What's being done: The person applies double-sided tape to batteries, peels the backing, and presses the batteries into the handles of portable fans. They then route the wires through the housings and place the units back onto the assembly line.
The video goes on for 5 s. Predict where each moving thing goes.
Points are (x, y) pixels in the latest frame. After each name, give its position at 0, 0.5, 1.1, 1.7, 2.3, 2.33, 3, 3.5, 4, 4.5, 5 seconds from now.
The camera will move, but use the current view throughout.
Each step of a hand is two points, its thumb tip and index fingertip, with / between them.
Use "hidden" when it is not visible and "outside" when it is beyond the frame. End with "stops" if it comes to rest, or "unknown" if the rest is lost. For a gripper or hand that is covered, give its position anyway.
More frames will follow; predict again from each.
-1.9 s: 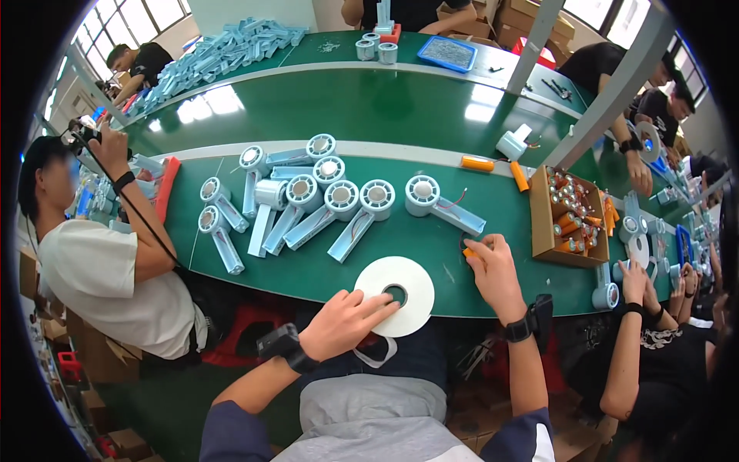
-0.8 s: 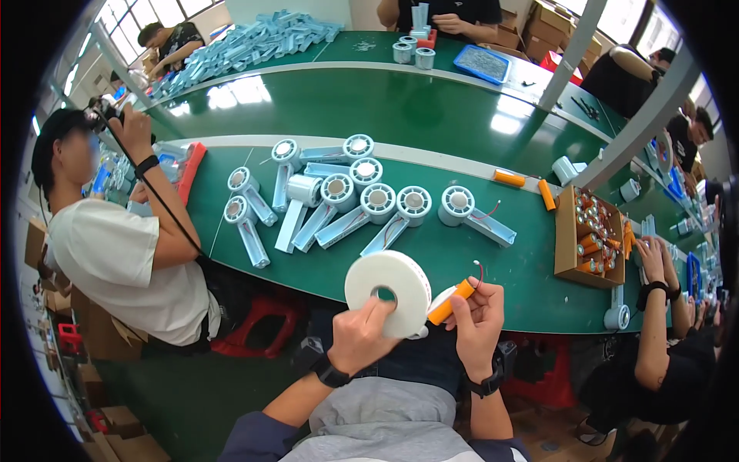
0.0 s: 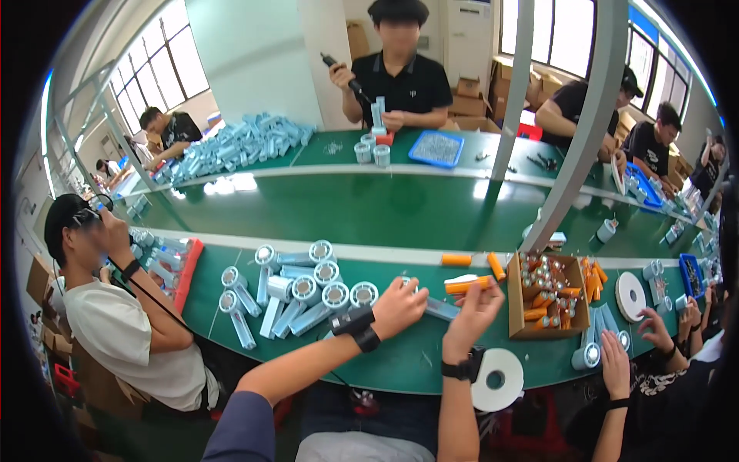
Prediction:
white double-sided tape roll: (497, 380) (497, 380) (497, 380) (497, 380) (497, 380) (497, 380) (497, 380) (497, 380) (497, 380) (495, 368) (424, 374)
orange battery: (469, 285) (453, 305) (434, 332) (435, 356) (412, 351) (410, 350) (411, 363) (402, 290) (392, 217) hidden hidden
orange battery: (497, 266) (497, 266) (497, 266) (497, 266) (497, 266) (497, 266) (497, 266) (497, 266) (497, 266) (491, 332) (478, 402)
light blue portable fan: (430, 304) (404, 339) (392, 327) (388, 352) (392, 347) (391, 347) (377, 350) (377, 342) (394, 228) (405, 237) (405, 237)
left hand: (421, 311)/(416, 304) (413, 346)/(412, 336) (407, 357)/(407, 351) (382, 341)/(383, 331) (388, 341)/(388, 334) (388, 341)/(387, 334) (384, 340)/(384, 335) (383, 349)/(384, 338) (376, 259)/(368, 233) (481, 416)/(505, 384) (410, 406)/(428, 373)
right hand: (481, 288)/(488, 281) (462, 300)/(469, 296) (445, 330)/(454, 325) (444, 352)/(453, 336) (418, 361)/(406, 345) (417, 361)/(403, 344) (413, 359)/(407, 354) (410, 362)/(394, 356) (500, 347)/(501, 335) (480, 260)/(484, 257) (463, 400)/(468, 399)

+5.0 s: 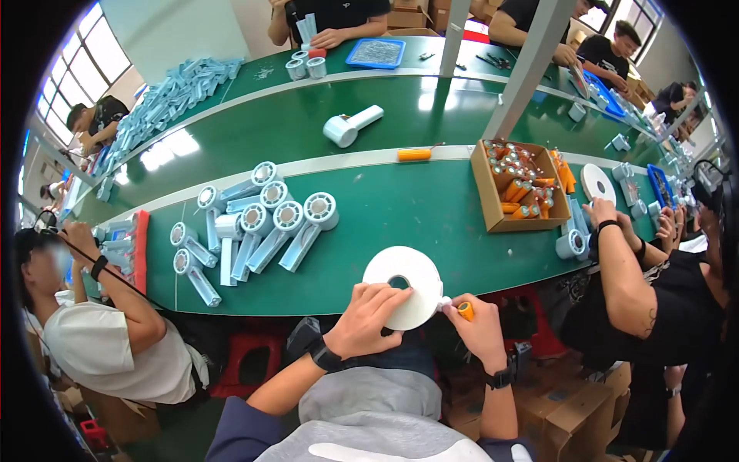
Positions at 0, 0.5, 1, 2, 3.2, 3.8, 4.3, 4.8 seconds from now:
white double-sided tape roll: (402, 288) (305, 278) (324, 288) (320, 289) (447, 219) stops
orange battery: hidden hidden hidden hidden hidden hidden (342, 155) (377, 107)
orange battery: (465, 311) (451, 289) (461, 246) (383, 278) (417, 250) (417, 284) (426, 271) (432, 266)
light blue portable fan: (350, 126) (350, 126) (350, 126) (350, 126) (350, 126) (467, 118) (334, 169) (369, 115)
left hand: (396, 328)/(406, 287) (335, 311)/(287, 273) (349, 327)/(309, 284) (352, 324)/(338, 294) (343, 250)/(315, 235) (466, 142)/(454, 122) (332, 209)/(343, 196) (381, 150)/(385, 137)
right hand: (449, 311)/(455, 309) (435, 286)/(431, 280) (470, 250)/(472, 244) (375, 278)/(375, 278) (427, 249)/(419, 237) (429, 277)/(430, 267) (431, 272)/(435, 258) (442, 266)/(439, 253)

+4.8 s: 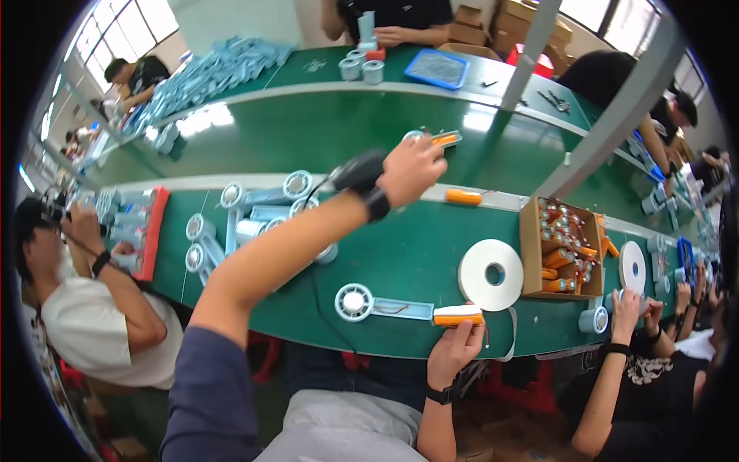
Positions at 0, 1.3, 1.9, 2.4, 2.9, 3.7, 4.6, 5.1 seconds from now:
orange battery: (442, 140) (465, 156) (465, 156) (465, 156) (465, 156) (465, 156) hidden hidden
orange battery: (458, 316) (442, 272) (434, 306) (403, 302) (409, 303) (419, 303) (429, 302) (406, 306)
light blue portable fan: (427, 142) (443, 165) stops
light blue portable fan: (376, 305) (392, 308) (382, 310) (383, 306) (382, 308) (394, 307) (394, 309) (387, 310)
left hand: (431, 180)/(437, 167) (387, 316)/(388, 313) (373, 304)/(375, 301) (384, 301)/(380, 293) (381, 305)/(380, 294) (381, 306)/(381, 307) (391, 309)/(383, 310) (384, 298)/(373, 299)
right hand: (470, 321)/(469, 305) (449, 271)/(453, 267) (444, 307)/(443, 289) (409, 317)/(406, 304) (392, 321)/(383, 302) (423, 314)/(419, 300) (436, 312)/(426, 300) (413, 311)/(398, 309)

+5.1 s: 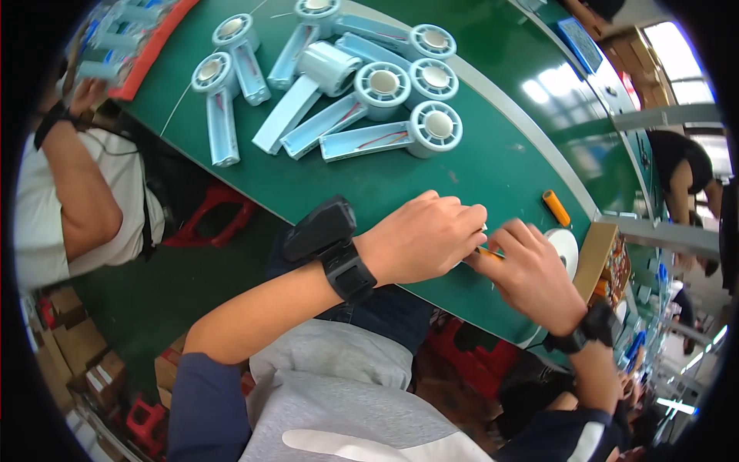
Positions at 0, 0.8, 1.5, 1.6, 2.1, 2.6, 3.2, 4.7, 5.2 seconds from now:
white double-sided tape roll: (560, 253) (560, 253) (536, 257) (526, 258) (450, 216) (440, 232) (434, 222) (495, 244) (495, 244)
orange battery: (488, 258) (485, 241) (561, 123) stops
orange battery: (557, 208) (557, 208) (557, 208) (557, 208) (534, 201) (524, 251) (523, 248) (553, 324) (433, 321)
light blue portable fan: (471, 254) (458, 236) (539, 110) stops
light blue portable fan: (404, 135) (404, 135) (404, 135) (404, 135) (404, 135) (404, 135) (404, 135) (404, 135) (368, 154)
left hand: (474, 239)/(460, 233) (463, 198)/(450, 205) (502, 281)/(539, 265) (487, 285)/(528, 269) (423, 277)/(447, 225) (417, 292)/(438, 236) (418, 283)/(436, 234) (379, 217)/(394, 181) (317, 184)/(346, 162)
right hand: (491, 266)/(478, 257) (528, 269)/(533, 249) (504, 343)/(504, 344) (558, 326)/(557, 326) (527, 210)/(537, 196) (510, 255)/(508, 241) (526, 237)/(537, 229) (365, 137)/(325, 110) (452, 315)/(451, 304)

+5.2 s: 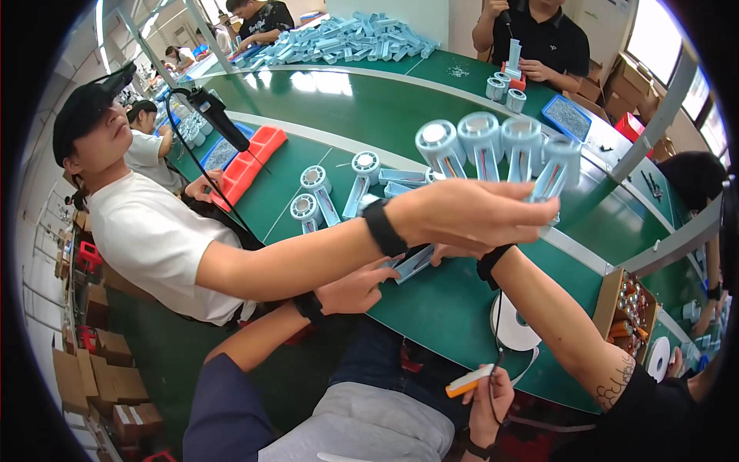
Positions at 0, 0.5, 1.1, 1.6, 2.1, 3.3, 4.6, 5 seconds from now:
orange battery: (469, 382) (463, 396) hidden hidden (450, 390) (495, 336) (490, 290) (450, 281)
light blue portable fan: (416, 262) (417, 273) (431, 275) (443, 277) (461, 273) (423, 293) (442, 296) (408, 285)
left hand: (384, 283)/(403, 268) (391, 284)/(398, 266) (406, 293)/(419, 277) (428, 304)/(426, 298) (421, 313)/(428, 308) (446, 311)/(447, 305) (444, 320)/(446, 311) (408, 313)/(422, 303)
right hand: (485, 376)/(484, 369) (469, 376)/(470, 367) (445, 226)/(436, 219) (460, 252)/(452, 231) (444, 385)/(447, 374) (512, 343)/(514, 328) (503, 288)/(500, 279) (458, 277)/(463, 270)

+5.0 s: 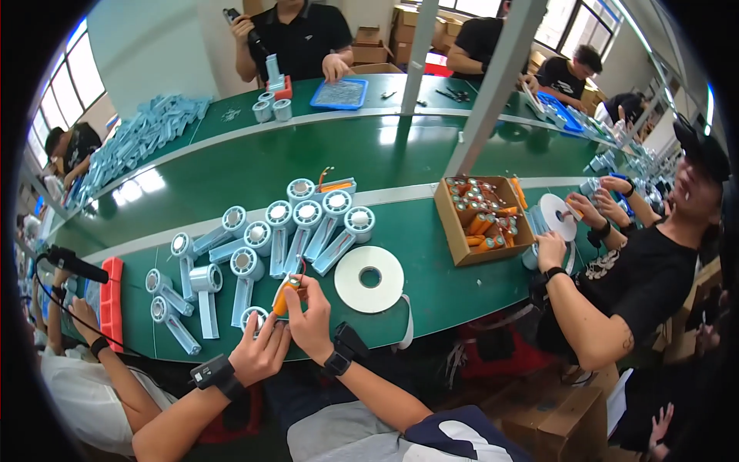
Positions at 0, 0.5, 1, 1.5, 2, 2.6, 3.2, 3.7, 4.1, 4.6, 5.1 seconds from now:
orange battery: (285, 297) (290, 287) (326, 312) (326, 328) (312, 327) (345, 295) (332, 311) (357, 309) (318, 320) (319, 326) (320, 333)
light blue portable fan: (260, 325) (253, 331) (276, 334) (276, 328) (278, 331) (291, 323) (291, 327) (291, 327) (296, 325) stops
left hand: (279, 346)/(281, 330) (284, 340)/(283, 336) (284, 338)/(273, 338) (287, 334)/(275, 335) (284, 329)/(273, 324) (287, 322)/(280, 321) (290, 313)/(281, 311) (336, 346)/(324, 325) (299, 331)/(289, 314) (291, 324)/(287, 317) (291, 325)/(288, 320)
right hand: (284, 290)/(287, 282) (300, 280)/(299, 276) (330, 312)/(336, 294) (340, 336)/(320, 320) (323, 333)/(303, 322) (346, 301)/(345, 280) (337, 308)/(343, 286) (354, 316)/(363, 297) (328, 328)/(312, 318) (322, 325)/(306, 324) (321, 335)/(315, 329)

